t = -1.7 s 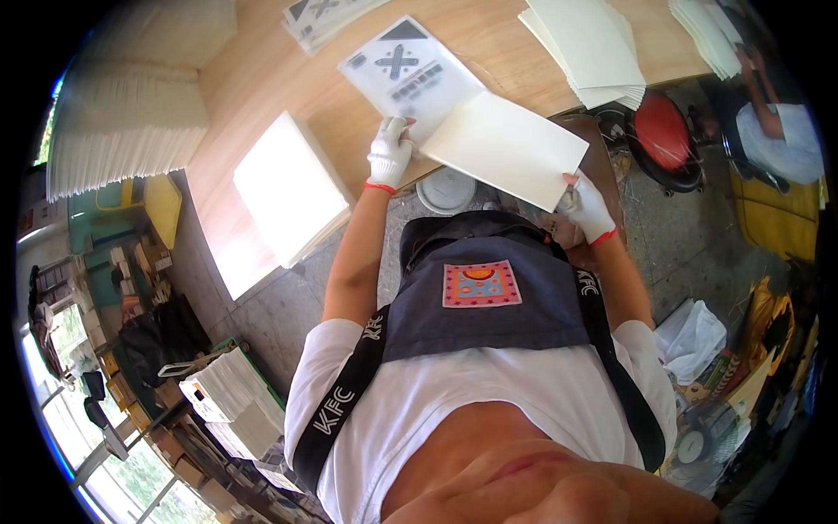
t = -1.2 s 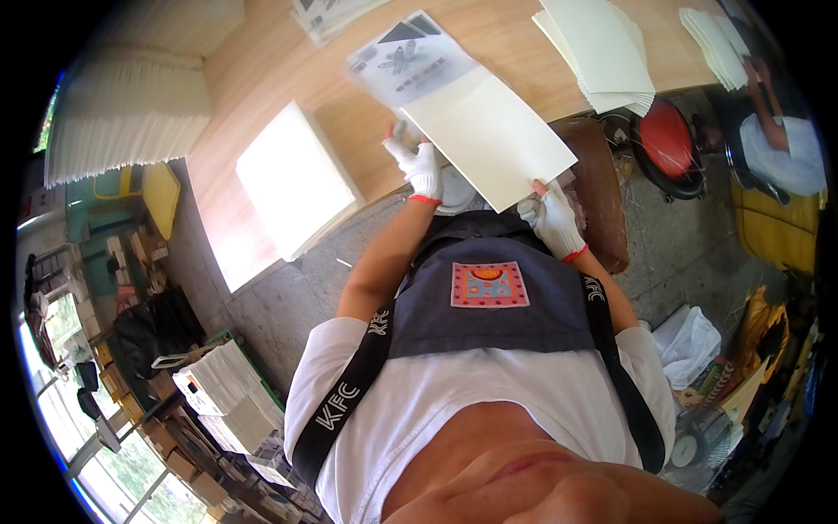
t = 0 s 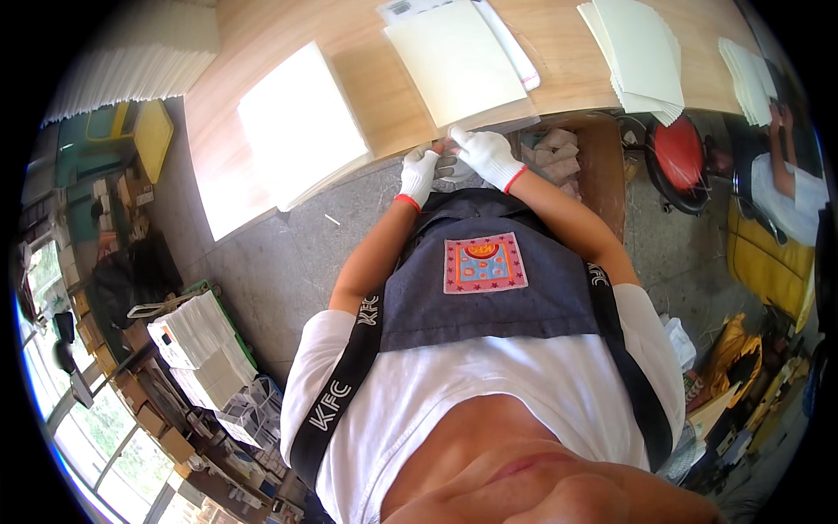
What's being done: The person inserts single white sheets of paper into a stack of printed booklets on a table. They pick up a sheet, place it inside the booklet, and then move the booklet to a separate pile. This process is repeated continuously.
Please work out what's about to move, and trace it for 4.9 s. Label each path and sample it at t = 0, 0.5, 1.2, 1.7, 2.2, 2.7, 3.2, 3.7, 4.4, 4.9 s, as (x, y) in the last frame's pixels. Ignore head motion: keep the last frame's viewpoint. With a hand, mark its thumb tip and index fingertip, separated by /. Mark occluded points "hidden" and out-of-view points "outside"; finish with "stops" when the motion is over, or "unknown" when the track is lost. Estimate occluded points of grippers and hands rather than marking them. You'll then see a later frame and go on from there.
cream paper sheets: (456, 63) (454, 80) (444, 96) (306, 99) (300, 124) stops
clear printed plastic sleeve: (457, 68) (457, 91) (444, 96) (306, 99) (300, 124) stops
cream paper sheets: (639, 52) (639, 52) (639, 52) (639, 52) (639, 52) (640, 55) (633, 75) (614, 70) (587, 40) (507, 48)
left hand: (440, 144)/(445, 148) (423, 170)/(421, 159) (419, 157)/(418, 152) (273, 179)/(274, 166) (318, 175)/(301, 164) (449, 100)/(450, 80) (442, 96)/(445, 79) (491, 96)/(492, 78) (510, 68)/(502, 51) (443, 39)/(421, 12)
right hand: (457, 147)/(458, 141) (607, 174)/(609, 170) (520, 117)/(524, 129) (388, 117)/(390, 125) (604, 90)/(595, 88) (634, 99)/(631, 102) (646, 120)/(643, 122) (640, 114)/(637, 116) (615, 93)/(611, 97) (570, 81)/(569, 85)

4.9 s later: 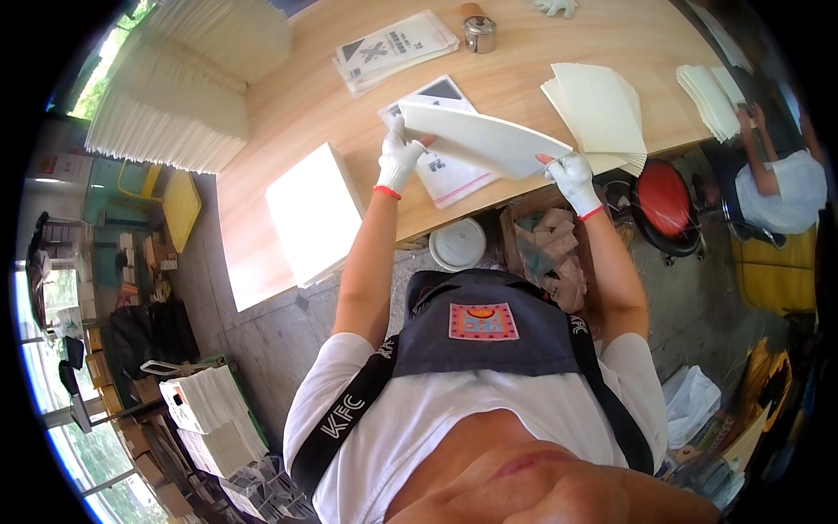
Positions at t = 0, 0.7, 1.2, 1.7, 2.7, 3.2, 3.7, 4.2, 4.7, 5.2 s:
cream paper sheets: (482, 139) (479, 147) (495, 153) (518, 220) (496, 199) (452, 158) (453, 160) (454, 171) (445, 187) (395, 185)
clear printed plastic sleeve: (439, 147) (439, 147) (439, 147) (444, 133) (439, 137) (448, 151) (451, 161) (456, 179) (445, 187) (394, 185)
left hand: (432, 138)/(413, 114) (433, 151)/(424, 136) (440, 149)/(427, 136) (440, 189)/(439, 171) (444, 188)/(453, 178) (475, 232)/(480, 228) (443, 234)/(447, 235) (429, 252)/(432, 238) (430, 239)/(425, 245) (373, 247)/(367, 240)
right hand: (540, 159)/(541, 162) (537, 152)/(539, 145) (546, 177)/(544, 172) (577, 227)/(564, 220) (547, 231)/(542, 225) (496, 208)/(489, 201) (454, 234)/(458, 230) (578, 255)/(577, 247) (504, 207)/(510, 214) (466, 216)/(456, 213)

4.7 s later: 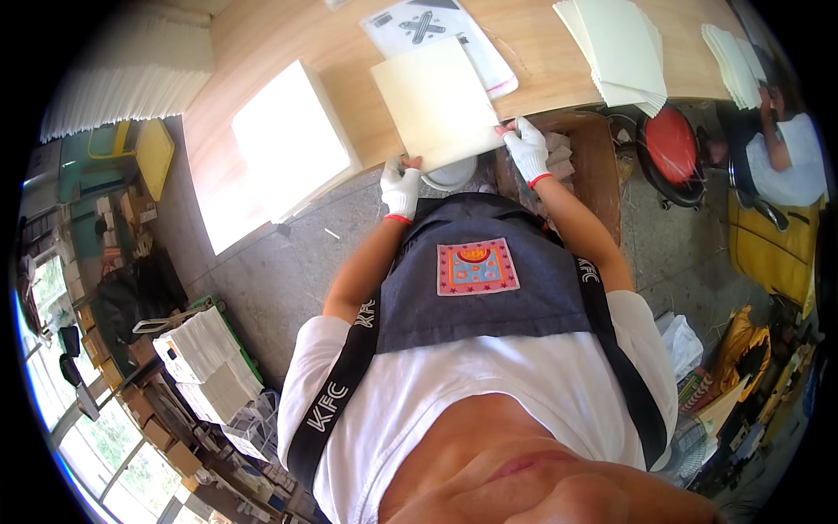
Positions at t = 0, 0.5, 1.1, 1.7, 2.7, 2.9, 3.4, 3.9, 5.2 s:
cream paper sheets: (437, 103) (379, 101) (291, 138) stops
clear printed plastic sleeve: (437, 103) (380, 101) (291, 138) stops
cream paper sheets: (619, 47) (619, 47) (619, 47) (621, 44) (517, 127) (500, 114) (484, 117) (442, 75) (433, 105)
clear printed plastic sleeve: (452, 39) (452, 39) (452, 39) (452, 39) (438, 45) (436, 44) (437, 58) (445, 81) (433, 105)
left hand: (418, 159)/(413, 165) (354, 171)/(348, 164) (273, 204)/(246, 203) (444, 108)/(442, 91) (417, 105)/(427, 94) (425, 105)/(427, 89) (455, 131)/(467, 126) (436, 155)/(439, 154) (410, 159)/(406, 169)
right hand: (503, 128)/(510, 136) (460, 136)/(449, 132) (518, 129)/(513, 132) (616, 84)/(610, 83) (566, 162)/(560, 155) (538, 164)/(528, 159) (516, 164)/(510, 161) (476, 150)/(466, 149) (501, 128)/(508, 135)

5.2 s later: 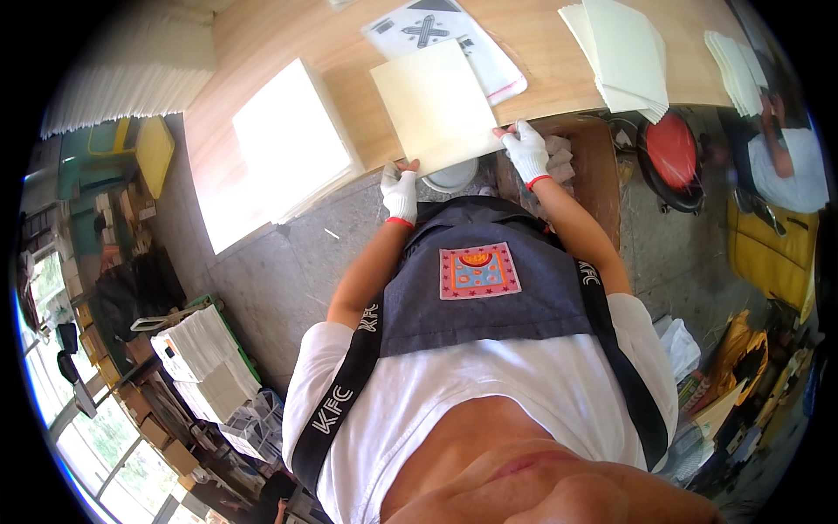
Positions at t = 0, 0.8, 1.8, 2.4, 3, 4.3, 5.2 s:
cream paper sheets: (437, 107) (290, 134) stops
clear printed plastic sleeve: (437, 107) (289, 134) stops
cream paper sheets: (626, 50) (626, 50) (617, 79) (516, 131) (500, 121) (443, 90) (416, 110)
clear printed plastic sleeve: (458, 43) (458, 43) (458, 43) (439, 45) (437, 52) (446, 100) (416, 110)
left hand: (413, 161)/(408, 171) (272, 208)/(256, 205) (433, 106)/(432, 89) (418, 102)/(428, 93) (435, 104)/(460, 100) (413, 177)/(412, 173) (389, 161)/(387, 157)
right hand: (504, 131)/(511, 139) (357, 142)/(364, 145) (625, 127)/(620, 124) (562, 170)/(554, 161) (534, 174)/(526, 169) (595, 206)/(595, 197) (487, 139)/(481, 142)

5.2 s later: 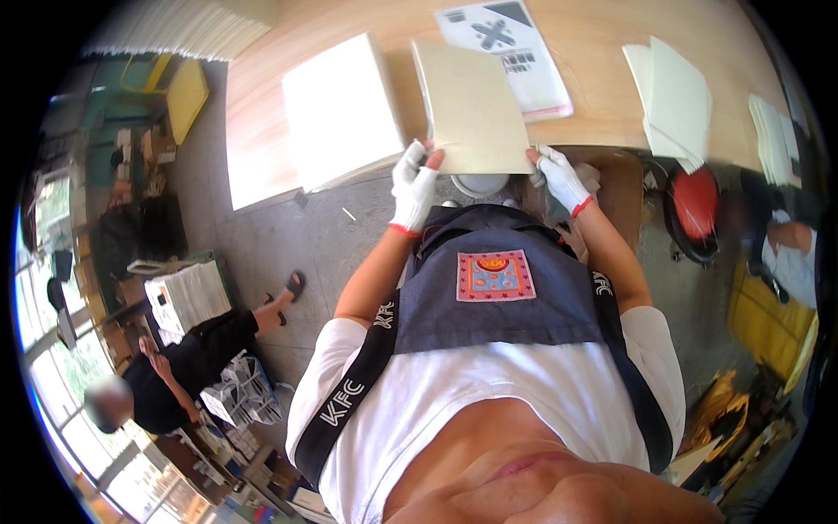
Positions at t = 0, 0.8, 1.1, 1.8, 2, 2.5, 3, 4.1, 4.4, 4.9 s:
cream paper sheets: (473, 110) (343, 110) stops
clear printed plastic sleeve: (473, 110) (343, 110) stops
cream paper sheets: (681, 100) (678, 99) (687, 106) (607, 146) (559, 167) (546, 142) (511, 119) (490, 97) (487, 94) (473, 116)
clear printed plastic sleeve: (511, 59) (511, 59) (511, 59) (501, 61) (506, 60) (501, 59) (500, 93) (492, 108) (489, 104) (473, 116)
left hand: (436, 154)/(434, 150) (380, 191)/(379, 176) (502, 130)/(506, 112) (466, 105)/(470, 101) (466, 107)/(474, 101) (479, 116)/(471, 100) (501, 160)/(508, 156) (443, 177)/(443, 169) (458, 166)/(455, 162) (446, 161)/(442, 161)
right hand: (530, 153)/(523, 155) (654, 129)/(646, 127) (659, 127)/(653, 127) (645, 196)/(641, 188) (607, 201)/(599, 191) (576, 193)/(571, 189) (535, 166)/(530, 161) (613, 217)/(617, 211) (544, 166)/(544, 149) (538, 148)/(532, 158)

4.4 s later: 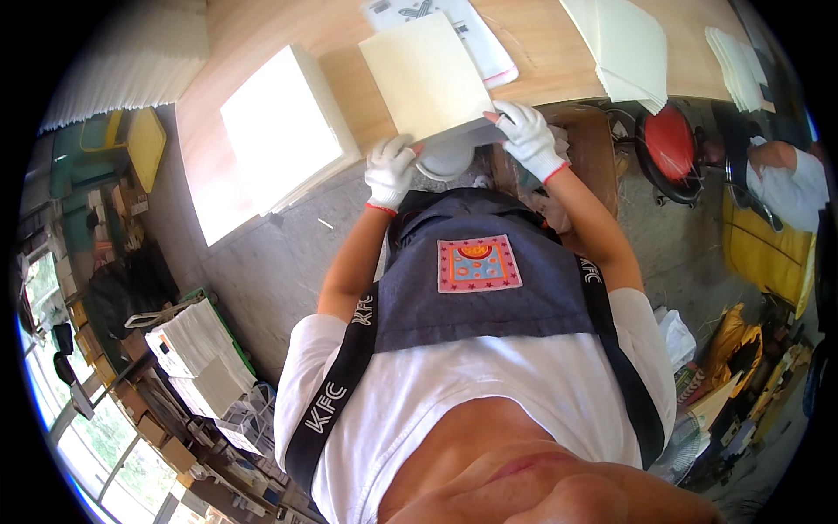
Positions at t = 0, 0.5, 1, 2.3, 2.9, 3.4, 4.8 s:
cream paper sheets: (426, 76) (417, 101) (274, 125) stops
clear printed plastic sleeve: (431, 85) (417, 101) (275, 125) stops
cream paper sheets: (632, 50) (632, 50) (632, 50) (609, 86) (514, 117) (495, 114) (437, 80)
clear printed plastic sleeve: hidden (442, 39) (442, 39) (442, 39) (433, 34) (433, 38) (441, 91)
left hand: (414, 154)/(410, 151) (399, 152)/(396, 153) (259, 201)/(254, 194) (425, 91)/(426, 76) (416, 86)/(424, 75) (424, 92)/(419, 81) (403, 165)/(401, 161)
right hand: (502, 136)/(497, 119) (492, 119)/(488, 131) (332, 132)/(350, 145) (633, 134)/(633, 129) (566, 151)/(560, 143) (537, 156)/(532, 155) (592, 176)/(597, 174)

